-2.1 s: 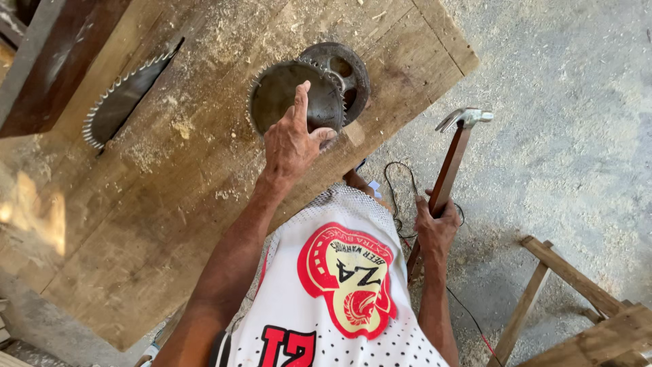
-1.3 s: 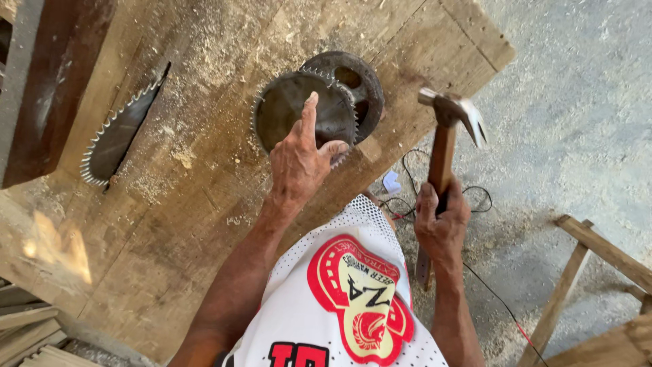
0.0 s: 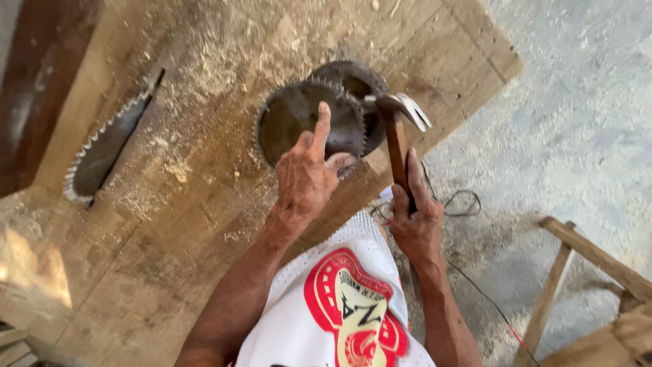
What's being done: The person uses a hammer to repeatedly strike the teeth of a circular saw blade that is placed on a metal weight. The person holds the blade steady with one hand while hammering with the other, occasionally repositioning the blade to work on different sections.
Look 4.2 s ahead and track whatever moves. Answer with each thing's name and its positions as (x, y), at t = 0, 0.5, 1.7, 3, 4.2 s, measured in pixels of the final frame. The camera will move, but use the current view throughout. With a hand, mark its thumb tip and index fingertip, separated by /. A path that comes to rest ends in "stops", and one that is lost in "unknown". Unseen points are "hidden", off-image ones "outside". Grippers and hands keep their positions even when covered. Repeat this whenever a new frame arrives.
loose circular saw blade: (310, 131) (310, 127) (314, 131) (316, 134) (350, 192)
claw hammer with wooden handle: (401, 181) (410, 189) (401, 183) (404, 181) (409, 168)
left hand: (354, 162)/(326, 103) (354, 165)/(329, 106) (356, 173)/(334, 113) (351, 177)/(339, 119) (369, 242)/(349, 166)
right hand: (396, 189)/(413, 154) (402, 191)/(423, 158) (396, 189)/(416, 155) (395, 184)/(416, 150) (408, 160)/(434, 131)

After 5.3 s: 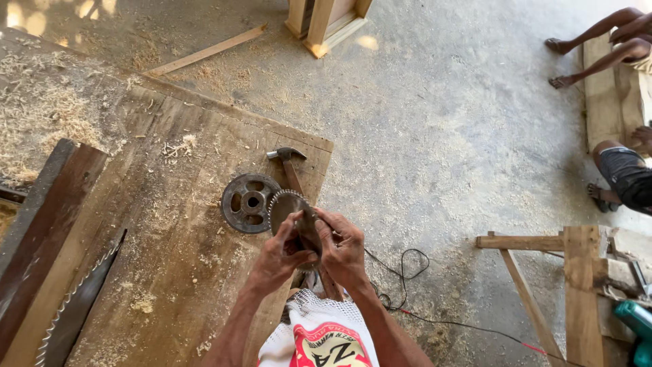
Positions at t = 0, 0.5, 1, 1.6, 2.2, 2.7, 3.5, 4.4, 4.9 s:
loose circular saw blade: (296, 226) (354, 226) (410, 281) (408, 278) (388, 293) (341, 315) (369, 359) (425, 360) (392, 354)
left hand: (314, 255)/(303, 212) (307, 246)/(308, 234) (295, 268)/(287, 243) (292, 263)/(287, 235) (319, 283)/(311, 249) (290, 272)/(304, 255) (305, 280)/(306, 264) (266, 273)/(278, 259) (240, 273)/(249, 258)
right hand: (318, 224)/(313, 210) (396, 225)/(395, 214) (451, 287)/(447, 276) (446, 284)/(442, 270) (426, 300)/(422, 287) (384, 323)/(382, 311) outside outside outside/(434, 363)

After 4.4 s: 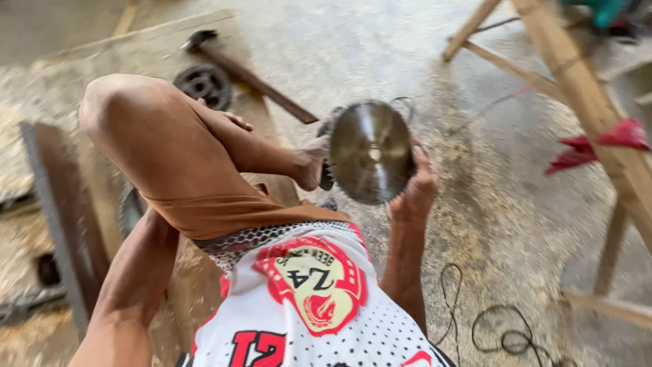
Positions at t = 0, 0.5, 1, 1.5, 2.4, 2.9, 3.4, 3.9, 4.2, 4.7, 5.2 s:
loose circular saw blade: (372, 153) (358, 176) (311, 186) (277, 154) (265, 143) (269, 143) (253, 137) (318, 146) (343, 147) (345, 151) (294, 158)
left hand: (212, 158)/(219, 144) (198, 172)/(202, 160) (216, 159)/(218, 149) (287, 170)/(272, 154) (286, 156)/(269, 149) (279, 157)/(270, 149) (279, 175)/(274, 163) (328, 207)/(313, 209) (327, 215)/(318, 220) (329, 211)/(324, 211) (301, 170)/(293, 157)
right hand: (417, 149)/(410, 137) (400, 169)/(394, 162) (350, 163)/(345, 157) (300, 147)/(295, 137) (286, 139)/(280, 132) (283, 142)/(281, 134) (274, 125)/(271, 117) (346, 134)/(342, 125) (375, 137)/(370, 126) (379, 139)/(375, 132) (323, 146)/(316, 138)

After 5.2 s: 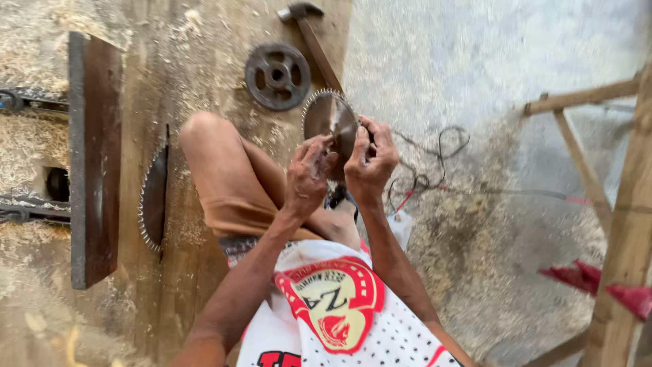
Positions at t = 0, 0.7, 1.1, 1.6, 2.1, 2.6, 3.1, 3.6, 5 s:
loose circular saw blade: (330, 134) (312, 114) (320, 123) (320, 110) (314, 109) (306, 111) (304, 114) (303, 140) (341, 133)
claw hammer with wooden handle: (328, 71) (328, 71) (328, 71) (375, 93) (379, 115) (429, 148) (410, 156) (424, 190) (539, 363)
left hand: (334, 149)/(330, 132) (324, 143)/(315, 104) (334, 145)/(325, 108) (361, 132)/(334, 91) (355, 129)/(331, 94) (347, 125)/(326, 94) (343, 128)/(320, 95) (341, 137)/(315, 115) (362, 144)/(341, 120)
right hand: (365, 132)/(361, 119) (321, 124)/(320, 110) (332, 123)/(334, 109) (385, 115)/(383, 104) (379, 135)/(391, 126) (412, 155)/(423, 150) (399, 166)/(408, 159) (412, 200)/(420, 189) (514, 359)/(512, 364)

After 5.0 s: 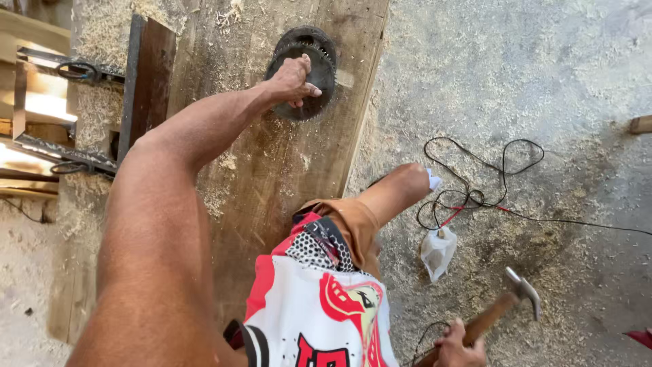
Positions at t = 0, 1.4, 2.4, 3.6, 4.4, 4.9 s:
loose circular saw blade: (301, 82) (280, 125) (242, 107) (252, 102) (246, 104) (247, 107)
claw hammer with wooden handle: (476, 328) (350, 109) (280, 67) (330, 80) (310, 92) (312, 101)
left hand: (317, 92)/(303, 72) (306, 137)/(285, 108) (261, 121)/(232, 94) (283, 105)/(250, 85) (277, 107)/(246, 86) (275, 108)/(246, 89)
right hand: (456, 324)/(454, 330) (344, 116)/(349, 94) (253, 99)/(250, 91) (327, 92)/(338, 85) (313, 108)/(309, 75) (313, 113)/(312, 83)

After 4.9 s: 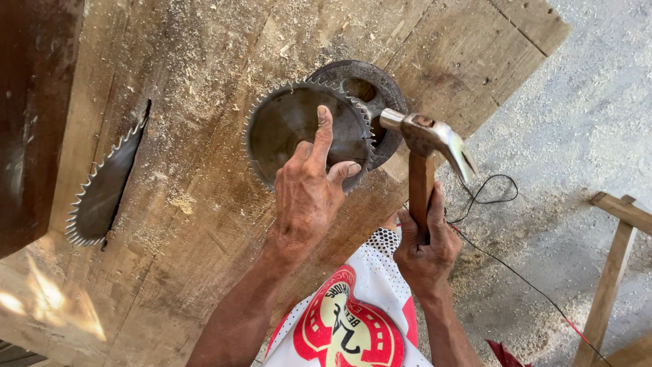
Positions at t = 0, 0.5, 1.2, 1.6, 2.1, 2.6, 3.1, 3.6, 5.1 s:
loose circular saw blade: (308, 139) (309, 135) (309, 138) (311, 141) (305, 139) (324, 203) (337, 270) (334, 234) (304, 228)
claw hammer with wooden handle: (420, 214) (419, 213) (425, 204) (420, 203) (425, 183) (425, 194) stops
left hand: (353, 169)/(322, 107) (356, 167)/(323, 101) (355, 172)/(330, 108) (354, 176)/(332, 111) (351, 171)/(324, 107) (346, 254)/(320, 169) (348, 276)/(331, 224) (357, 255)/(319, 182) (335, 239)/(286, 175)
right hand: (402, 209)/(434, 182) (402, 211)/(430, 186) (406, 196)/(439, 164) (406, 197)/(433, 165) (412, 178)/(449, 143) (394, 198)/(395, 167) (357, 328)/(364, 321) (360, 251)/(358, 235) (341, 237)/(334, 224)

